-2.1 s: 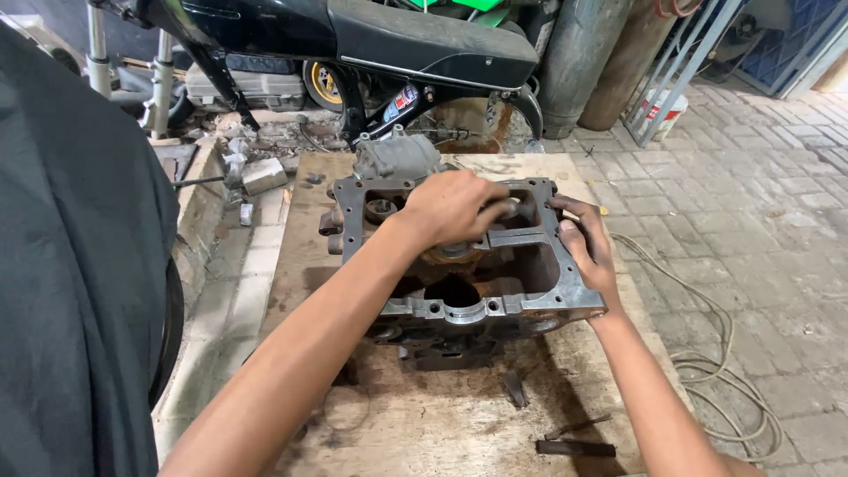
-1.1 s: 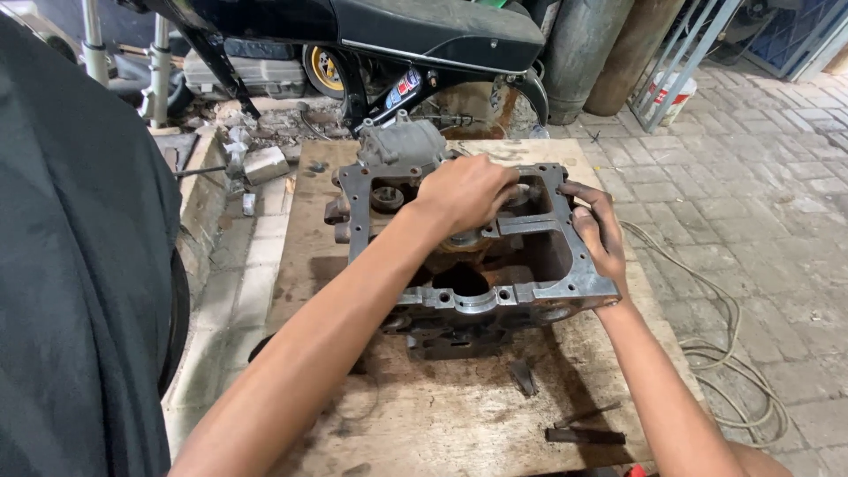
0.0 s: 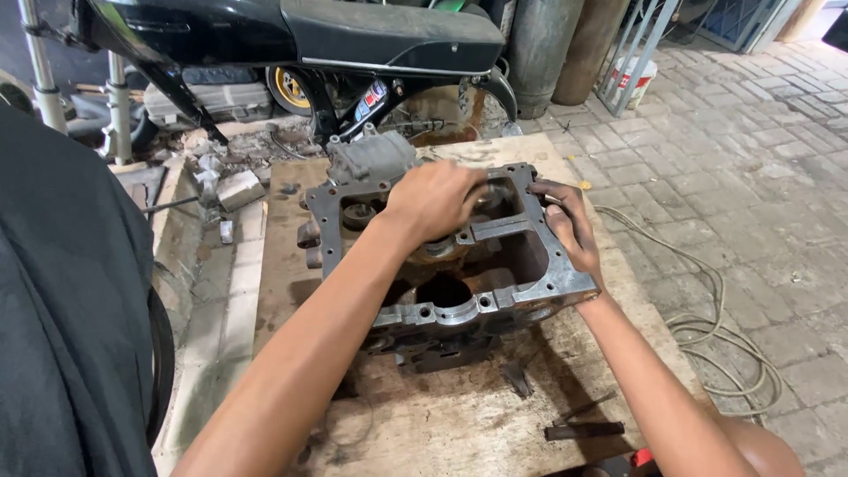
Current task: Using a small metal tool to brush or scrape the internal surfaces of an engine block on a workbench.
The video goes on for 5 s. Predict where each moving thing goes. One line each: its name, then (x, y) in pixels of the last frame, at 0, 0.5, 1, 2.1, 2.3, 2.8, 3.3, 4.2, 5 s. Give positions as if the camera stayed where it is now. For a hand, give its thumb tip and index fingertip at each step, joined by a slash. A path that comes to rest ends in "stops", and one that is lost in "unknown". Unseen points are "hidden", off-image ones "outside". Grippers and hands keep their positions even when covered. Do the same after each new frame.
left hand: (483, 192)/(476, 195) (484, 171)/(486, 171) (477, 183)/(473, 184) (486, 204)/(482, 207) (481, 194)/(477, 194) (484, 190)/(476, 190) (479, 193)/(469, 191) (485, 196)/(476, 198) (480, 192)/(467, 190)

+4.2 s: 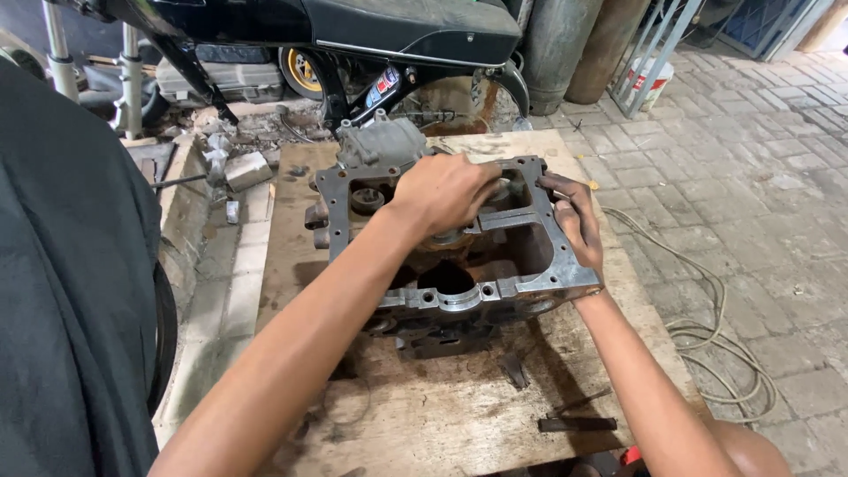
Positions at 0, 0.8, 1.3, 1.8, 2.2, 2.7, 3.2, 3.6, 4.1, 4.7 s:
left hand: (495, 188)/(485, 189) (490, 182)/(477, 181) (499, 181)/(493, 180) (500, 193)/(500, 196) (494, 186)/(491, 186) (502, 184)/(505, 182) (498, 183)/(502, 181) (496, 186)/(506, 186) (495, 184)/(493, 180) (498, 188)/(507, 183)

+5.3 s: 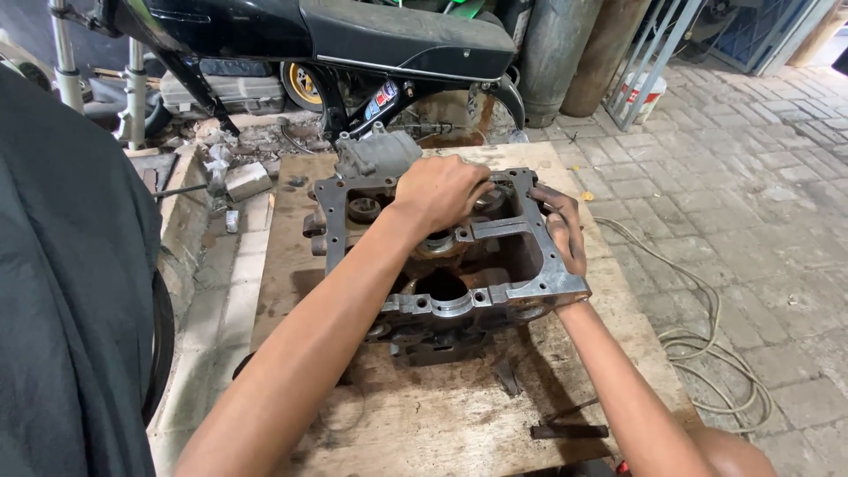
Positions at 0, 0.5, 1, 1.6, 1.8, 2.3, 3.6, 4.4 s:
left hand: (487, 187)/(482, 186) (484, 185)/(478, 190) (488, 187)/(476, 191) (495, 179)/(490, 182) (504, 195)/(493, 205) (485, 206)/(480, 213) (490, 200)/(471, 200) (481, 195)/(463, 195)
right hand: (560, 213)/(536, 196) (557, 216)/(534, 196) (556, 216)/(532, 196) (558, 214)/(533, 196) (557, 216)/(533, 198) (558, 217)/(535, 198) (556, 213)/(535, 194) (552, 197)/(533, 182)

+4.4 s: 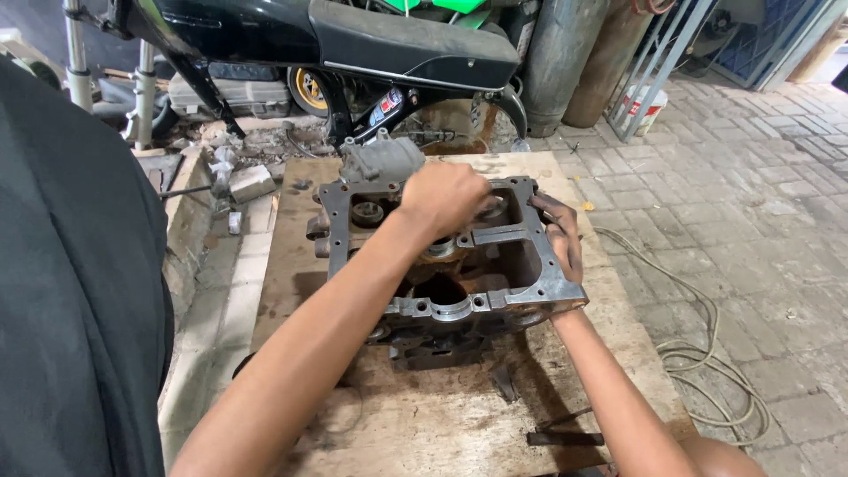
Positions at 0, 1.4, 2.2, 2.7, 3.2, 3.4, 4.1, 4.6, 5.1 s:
small metal scraping tool with thin handle: hidden (505, 242) (498, 253) (509, 245) (519, 239) (565, 229) (495, 280) (487, 297) (498, 266)
left hand: (482, 202)/(464, 202) (488, 239)/(498, 237) (490, 236)/(486, 231) (499, 246)/(489, 239) (501, 246)/(491, 244) (493, 252)/(495, 247) (495, 258)/(497, 259) (497, 258)/(497, 258) (477, 241)/(482, 231)
right hand: (552, 205)/(533, 190) (505, 240)/(502, 248) (508, 244)/(492, 235) (495, 258)/(493, 251) (522, 240)/(516, 231) (543, 222)/(535, 208) (516, 226)/(509, 235) (525, 215)/(512, 233) (543, 208)/(537, 210)

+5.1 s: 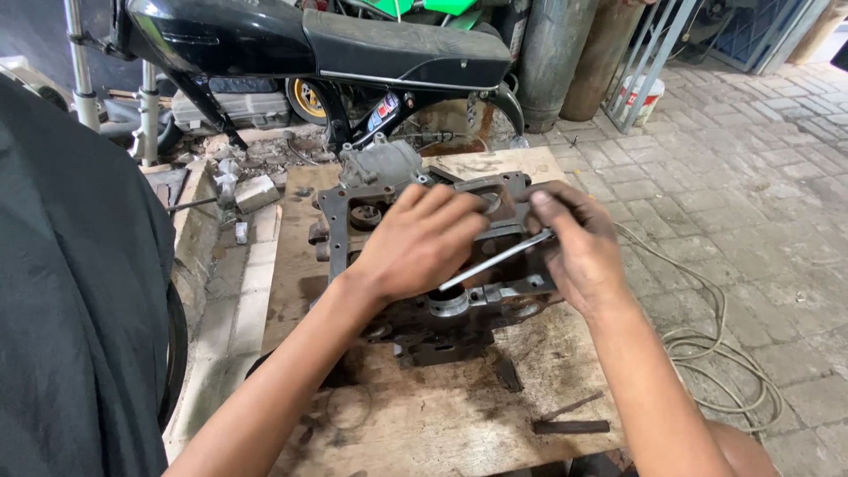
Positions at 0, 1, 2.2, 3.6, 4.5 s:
small metal scraping tool with thin handle: (497, 260) (511, 137) (484, 156) (486, 152) (482, 189)
left hand: (475, 237)/(479, 227) (418, 235)/(414, 216) (394, 291)/(386, 295) (375, 291)/(376, 289) (377, 290)/(378, 293)
right hand: (538, 202)/(531, 203) (494, 169)/(507, 177) (470, 179)/(514, 186) (488, 185)/(491, 181) (505, 203)/(507, 194)

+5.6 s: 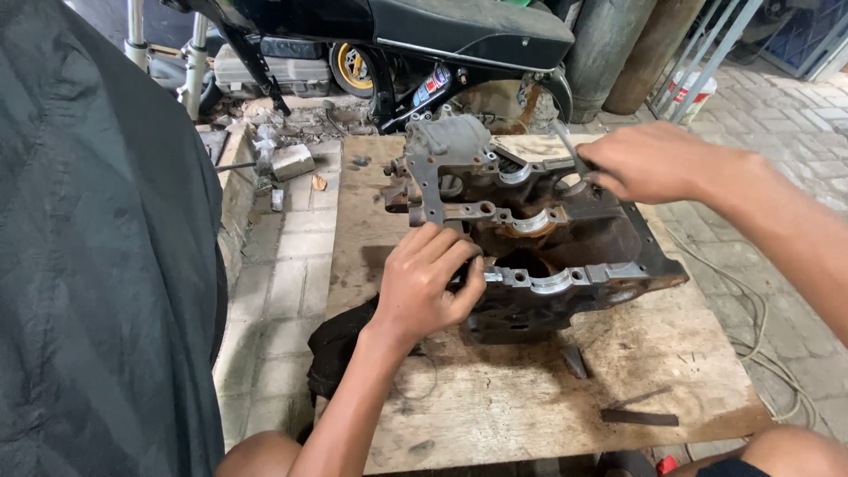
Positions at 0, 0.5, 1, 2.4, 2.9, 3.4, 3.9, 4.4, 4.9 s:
small metal scraping tool with thin handle: (574, 154) (566, 170) (581, 172) (568, 153) (574, 163) (582, 175) (581, 149) (614, 142) (594, 154)
right hand: (596, 179)/(613, 188) (590, 179)/(579, 161) (600, 183)/(589, 178) (586, 166)/(582, 161) (593, 179)/(583, 177) (600, 196)/(589, 193) (593, 169)/(587, 152) (600, 169)/(596, 169) (599, 191)/(617, 190)

